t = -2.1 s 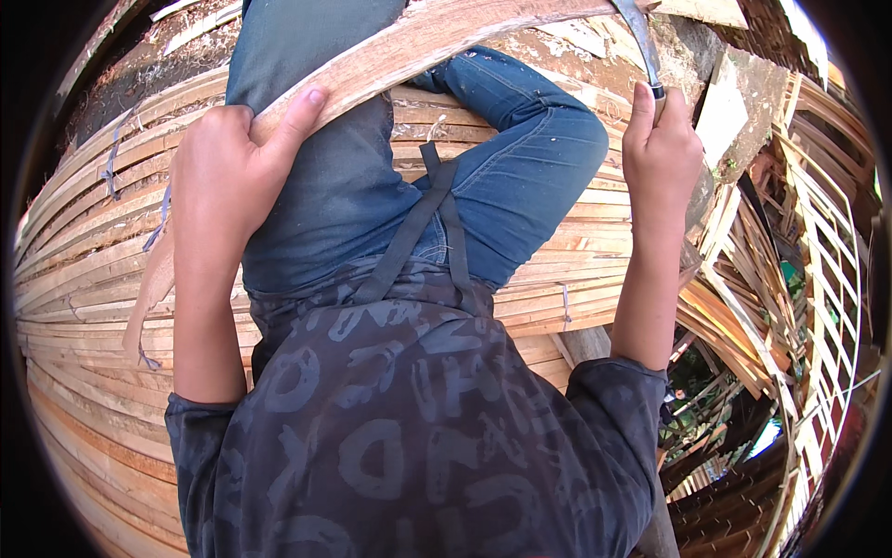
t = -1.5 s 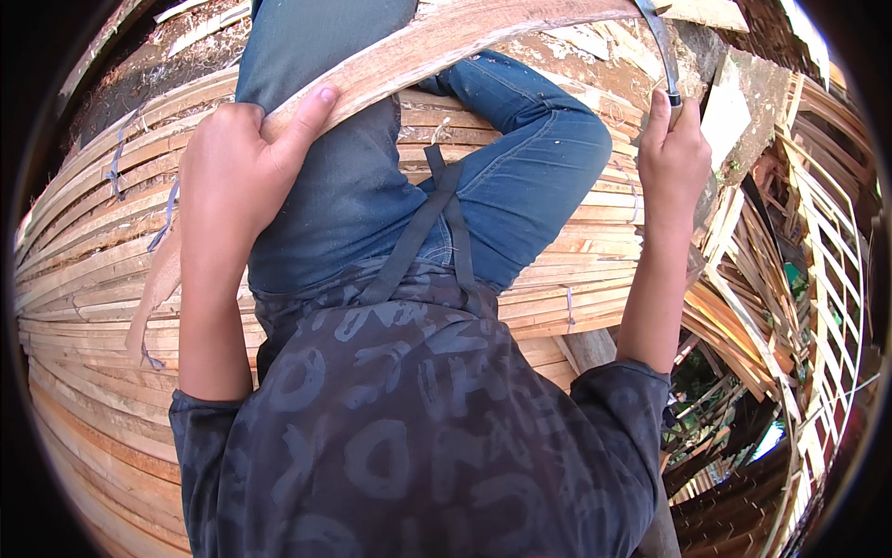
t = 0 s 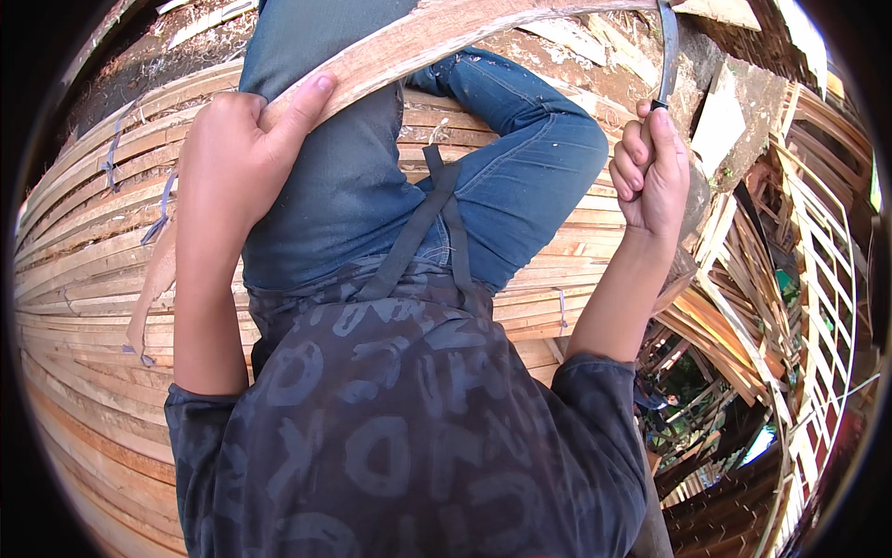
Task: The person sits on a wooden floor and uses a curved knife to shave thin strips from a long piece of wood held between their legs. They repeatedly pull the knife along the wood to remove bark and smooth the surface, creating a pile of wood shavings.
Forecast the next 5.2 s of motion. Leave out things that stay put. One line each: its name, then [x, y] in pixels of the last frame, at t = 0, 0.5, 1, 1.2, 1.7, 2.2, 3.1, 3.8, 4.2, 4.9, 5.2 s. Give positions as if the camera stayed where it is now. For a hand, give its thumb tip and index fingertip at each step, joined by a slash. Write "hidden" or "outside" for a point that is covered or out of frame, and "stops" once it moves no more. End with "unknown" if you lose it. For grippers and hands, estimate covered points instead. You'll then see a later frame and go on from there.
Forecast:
long wooden slat: [397, 49] [395, 49] [379, 48] [384, 49] [387, 45] [385, 52] [379, 45] [377, 50] [385, 56] [371, 64] [370, 62]
curved knife: [669, 73] [614, 91] [697, 109] [615, 83] [673, 72] [595, 88] [694, 70] [698, 96] [643, 88] [647, 58] [655, 53]
left hand: [330, 85]/[253, 150] [320, 87]/[248, 153] [303, 85]/[243, 155] [299, 87]/[238, 153] [311, 88]/[243, 151] [307, 91]/[240, 154] [296, 92]/[235, 155] [283, 97]/[230, 157] [299, 95]/[235, 159] [290, 119]/[232, 174] [298, 119]/[238, 173]
right hand: [665, 107]/[642, 108] [603, 128]/[582, 137] [686, 143]/[659, 147] [613, 120]/[589, 134] [677, 100]/[657, 107] [591, 126]/[579, 151] [692, 102]/[670, 109] [655, 115]/[642, 131] [631, 110]/[591, 139] [633, 78]/[628, 104] [648, 67]/[644, 99]

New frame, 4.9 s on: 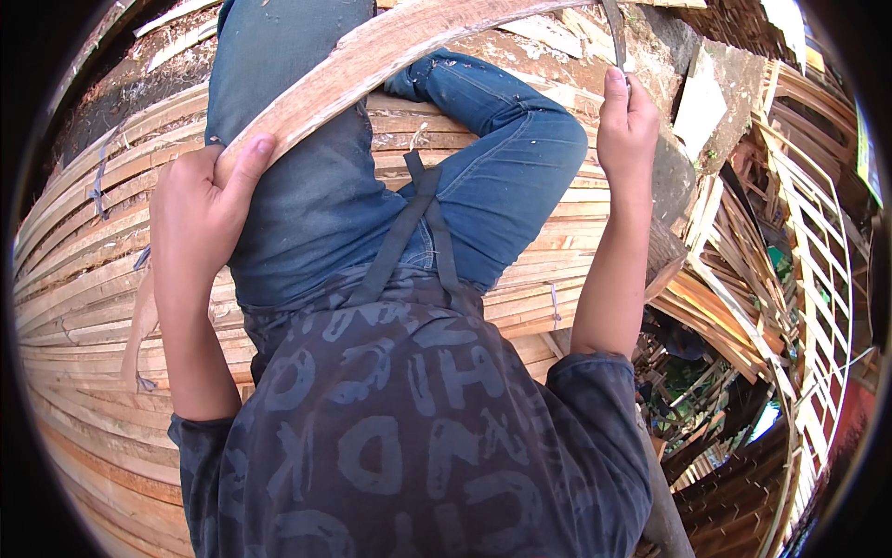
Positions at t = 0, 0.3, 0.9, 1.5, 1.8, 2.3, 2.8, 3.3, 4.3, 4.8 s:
long wooden slat: [346, 77] [344, 74] [351, 77] [353, 73] [356, 74] [350, 70] [350, 68] [349, 71] [352, 58] [348, 60]
curved knife: [620, 49] [627, 43] [628, 45] [609, 57] [640, 64] [628, 64] [639, 47] [609, 60] [660, 50] [666, 50]
left hand: [269, 137]/[217, 195] [277, 136]/[223, 194] [282, 127]/[223, 190] [282, 121]/[224, 185] [286, 122]/[224, 190] [276, 117]/[224, 189] [287, 115]/[229, 184] [282, 114]/[224, 185] [281, 108]/[225, 185] [274, 112]/[220, 187]
right hand: [607, 69]/[604, 96] [621, 58]/[620, 90] [622, 64]/[618, 86] [587, 75]/[592, 92] [621, 76]/[628, 94] [610, 98]/[628, 84] [630, 74]/[631, 76] [594, 93]/[607, 83] [643, 74]/[659, 71] [675, 83]/[646, 92]

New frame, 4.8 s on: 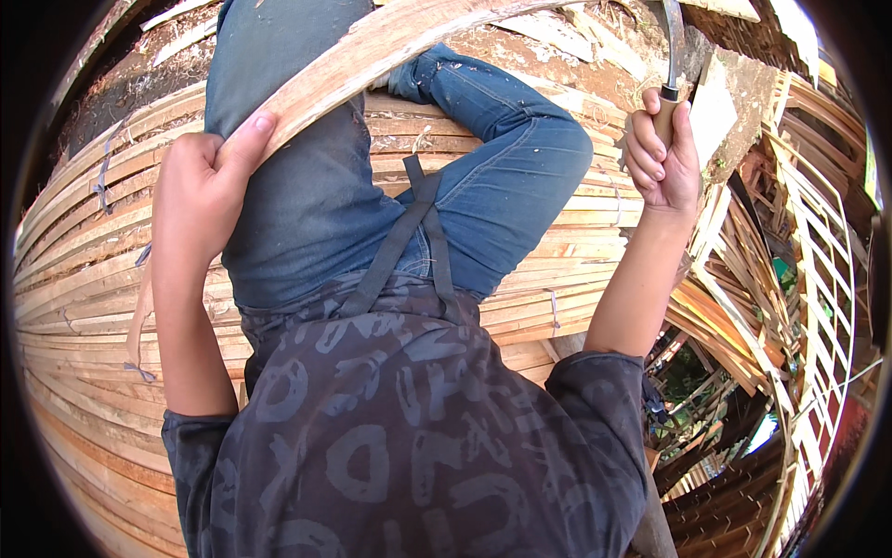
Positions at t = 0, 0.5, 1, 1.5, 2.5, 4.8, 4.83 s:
curved knife: [676, 63] [685, 68] [666, 63] [671, 66] [673, 71] [688, 78] [688, 78]
right hand: [684, 98]/[653, 105] [658, 98]/[640, 114] [667, 97]/[637, 106] [661, 98]/[634, 110] [662, 108]/[639, 119] [689, 112]/[666, 112] [689, 107]/[664, 108]

